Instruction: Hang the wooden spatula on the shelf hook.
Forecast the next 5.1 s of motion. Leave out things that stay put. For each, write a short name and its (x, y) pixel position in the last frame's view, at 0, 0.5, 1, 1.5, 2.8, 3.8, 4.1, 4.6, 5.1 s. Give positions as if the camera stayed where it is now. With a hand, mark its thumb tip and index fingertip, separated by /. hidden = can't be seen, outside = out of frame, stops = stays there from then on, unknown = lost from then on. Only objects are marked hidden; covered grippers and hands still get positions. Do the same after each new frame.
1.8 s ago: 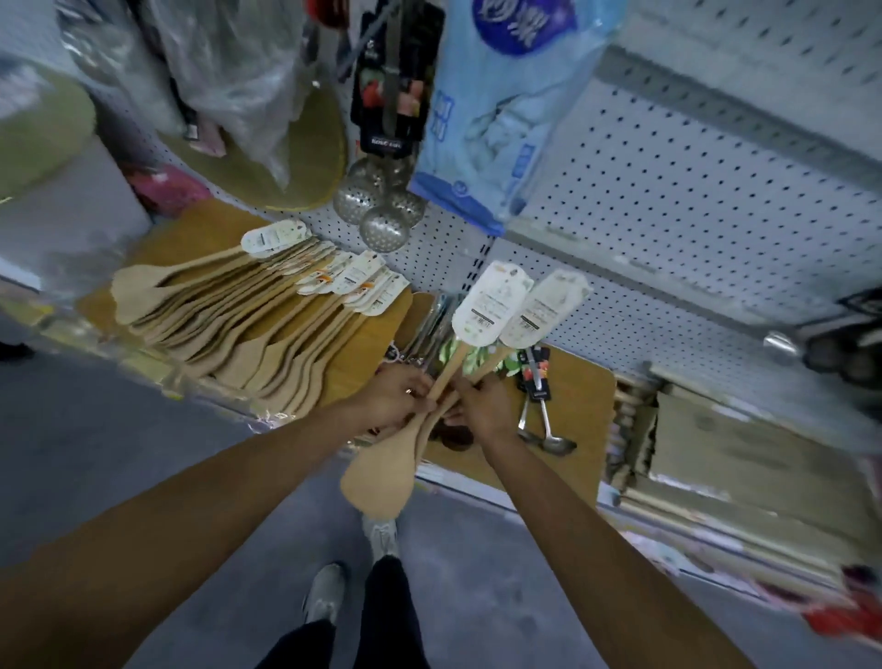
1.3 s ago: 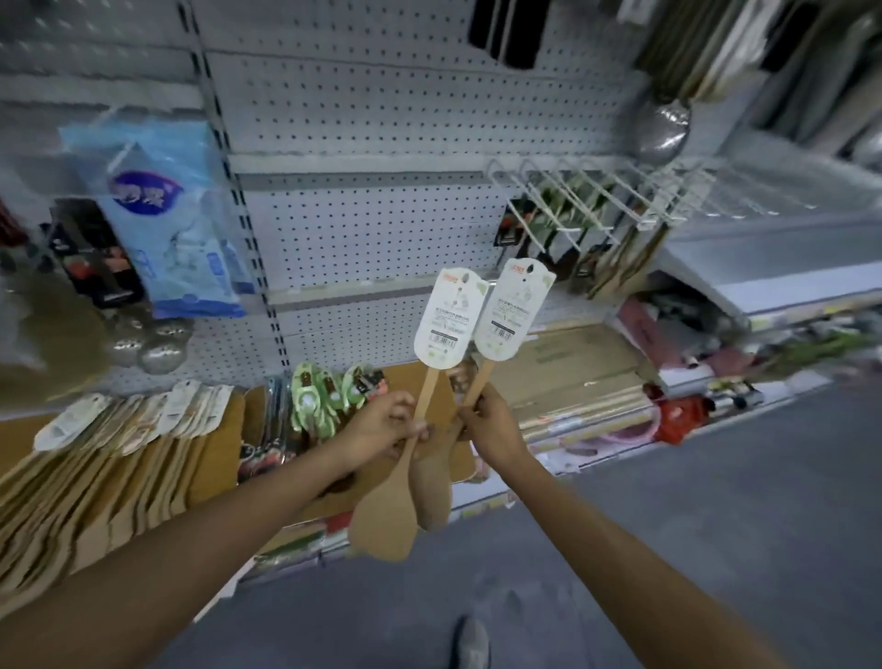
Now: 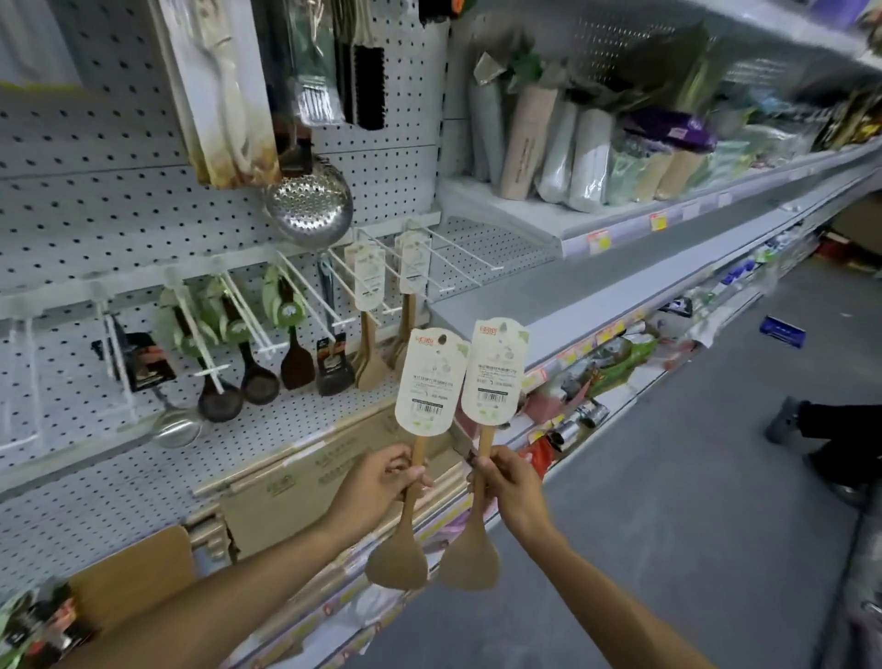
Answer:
wooden spatula with white label: (418, 459) (420, 412) (438, 392) (449, 393) (456, 402) (437, 401) (421, 382) (405, 361) (377, 322)
wooden spatula with white label: (484, 452) (484, 396) (483, 377) (451, 345) (416, 305) stops
left hand: (419, 469)/(424, 469) (428, 413)/(433, 411) (453, 389)/(461, 381) (463, 383)/(467, 383) (473, 404)/(476, 398) (459, 425)/(460, 420) (446, 396)/(441, 407) (424, 373)/(436, 364) (404, 360)/(388, 346)
right hand: (481, 461)/(481, 476) (484, 399)/(484, 414) (485, 377)/(492, 388) (460, 340)/(456, 345) (453, 366)/(449, 356) (436, 358)/(430, 353) (419, 338)/(412, 331) (392, 319)/(390, 319) (410, 339)/(405, 324)

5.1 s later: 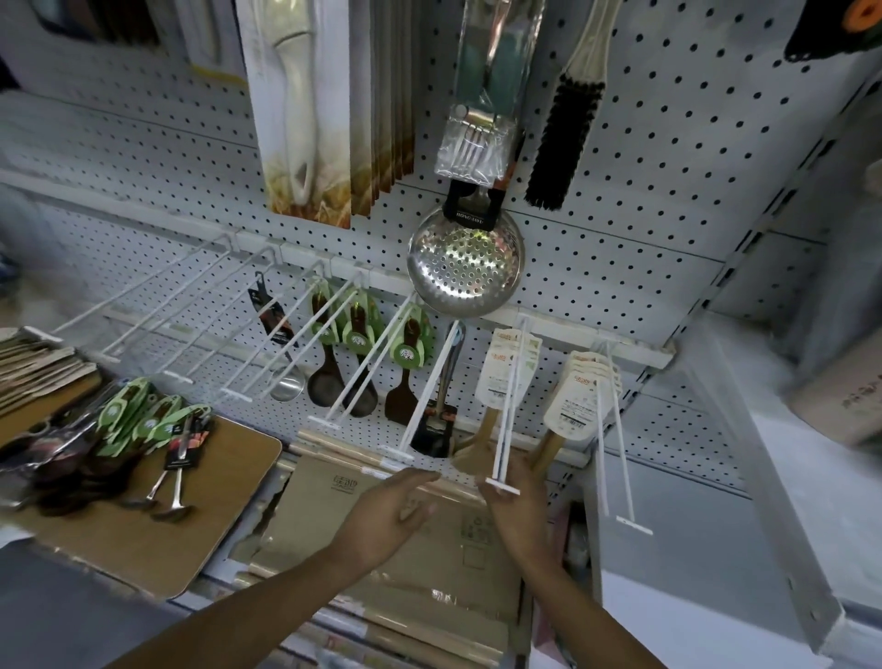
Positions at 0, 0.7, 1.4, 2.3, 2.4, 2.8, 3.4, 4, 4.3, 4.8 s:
left hand: (436, 507)/(441, 472) (30, 586)/(55, 517) outside outside outside outside outside outside outside outside
right hand: (480, 485)/(484, 464) (99, 550)/(111, 503) outside outside outside outside outside outside outside outside

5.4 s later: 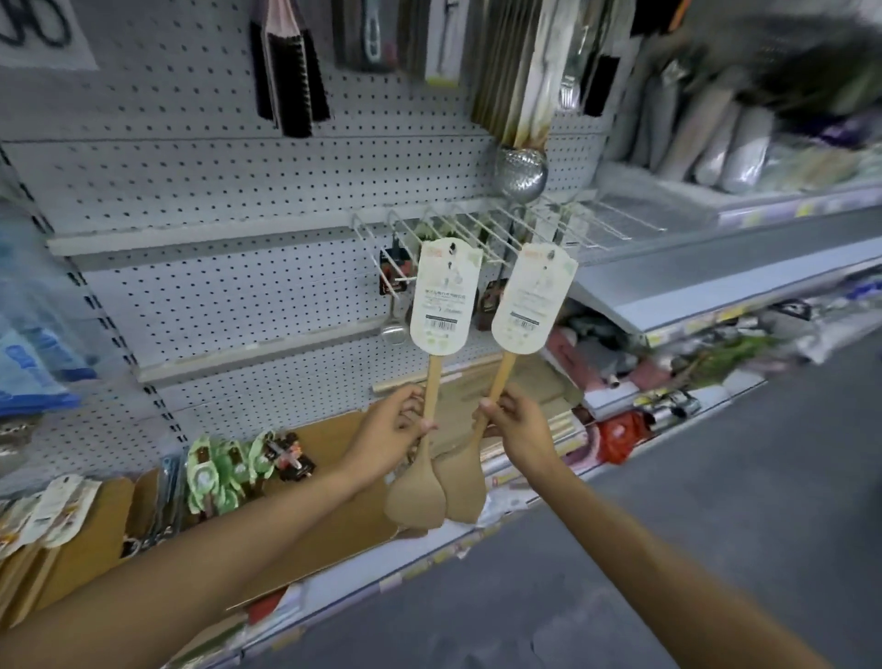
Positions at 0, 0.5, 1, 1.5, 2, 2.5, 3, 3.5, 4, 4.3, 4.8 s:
wooden spatula with white label: (431, 390) (583, 362) (608, 338) (609, 317) (621, 305) (624, 308) (632, 303) (629, 304) (629, 310) (623, 311) (608, 310)
wooden spatula with white label: (496, 390) (638, 366) (646, 345) (639, 330) (638, 317) (618, 319) (589, 296) (572, 271) stops
left hand: (434, 422)/(436, 404) (583, 388)/(583, 379) (606, 353)/(609, 351) (606, 331)/(613, 325) (620, 319)/(622, 313) (624, 320)/(620, 319) (631, 314)/(625, 316) (627, 318)/(626, 317) (623, 331)/(627, 323) (623, 330)/(621, 331) (608, 348)/(613, 346)
right hand: (482, 400)/(483, 403) (637, 374)/(637, 375) (654, 334)/(648, 346) (645, 313)/(646, 322) (644, 302)/(647, 308) (628, 305)/(626, 308) (600, 281)/(595, 284) (609, 275)/(609, 268) (616, 303)/(611, 301) (609, 305)/(606, 301) (597, 296)/(590, 296)

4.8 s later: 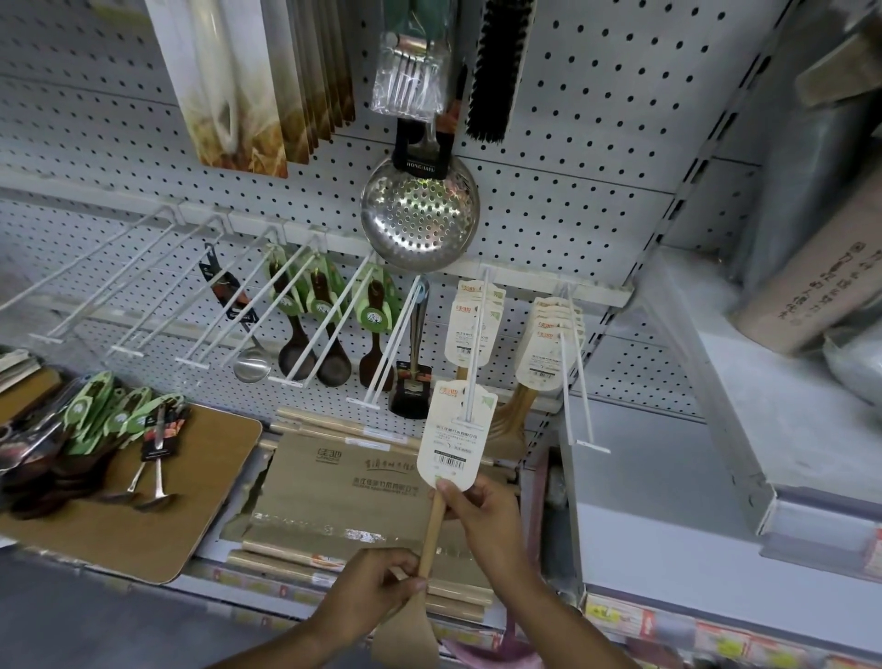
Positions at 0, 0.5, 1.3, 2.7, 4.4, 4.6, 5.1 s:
wooden spatula with white label: (436, 521) (441, 467) (461, 382) stops
left hand: (424, 582)/(425, 587) (431, 504)/(432, 510) (362, 461)/(377, 432) outside outside outside outside
right hand: (443, 484)/(439, 475) (450, 414)/(444, 412) (423, 446)/(418, 425) outside outside outside outside

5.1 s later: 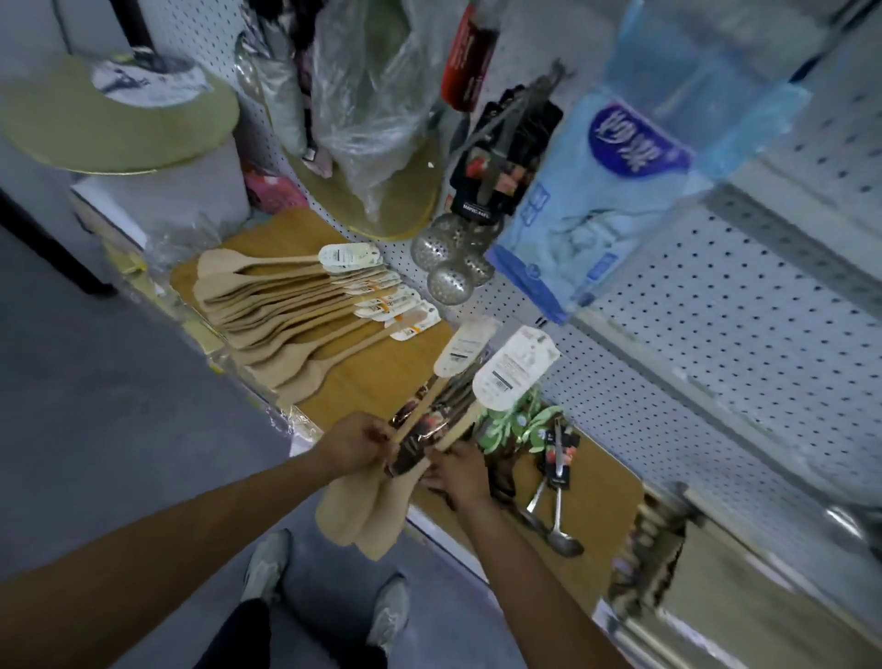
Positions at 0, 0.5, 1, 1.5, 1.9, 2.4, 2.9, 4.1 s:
wooden spatula with white label: (416, 414) (545, 509) (765, 642) outside outside outside outside outside
wooden spatula with white label: (452, 436) (580, 526) outside outside outside outside outside outside
left hand: (387, 452)/(389, 456) (515, 597)/(537, 554) outside outside outside outside outside outside
right hand: (427, 452)/(427, 457) (566, 599)/(576, 577) outside outside outside outside outside outside

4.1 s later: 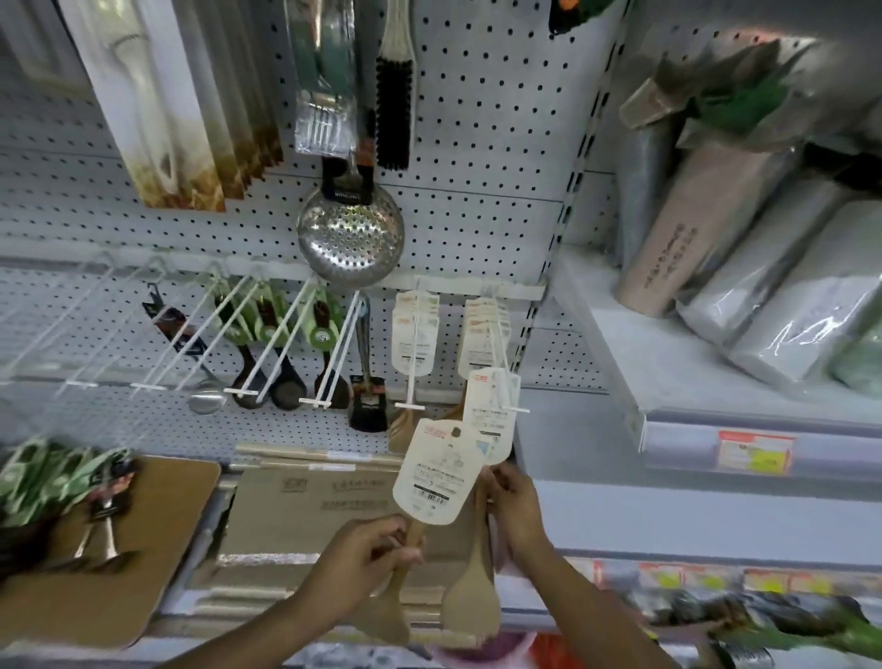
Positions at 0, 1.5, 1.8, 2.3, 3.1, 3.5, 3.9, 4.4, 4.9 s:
wooden spatula with white label: (413, 538) (399, 533) (398, 540) (403, 489) (412, 416) (405, 396) (405, 396) hidden hidden
wooden spatula with white label: (481, 499) (467, 399) (467, 399) (467, 399) (467, 399) (467, 399) (467, 399) hidden hidden
left hand: (420, 551)/(419, 552) (401, 579)/(400, 573) (402, 590)/(403, 587) (404, 529)/(404, 530) (392, 470)/(392, 444) (274, 487)/(286, 456) outside outside outside
right hand: (483, 474)/(473, 473) (406, 486)/(399, 476) (404, 487)/(397, 476) (408, 432)/(402, 428) (412, 393)/(418, 392) (354, 470)/(338, 447) (57, 555)/(53, 521) outside outside

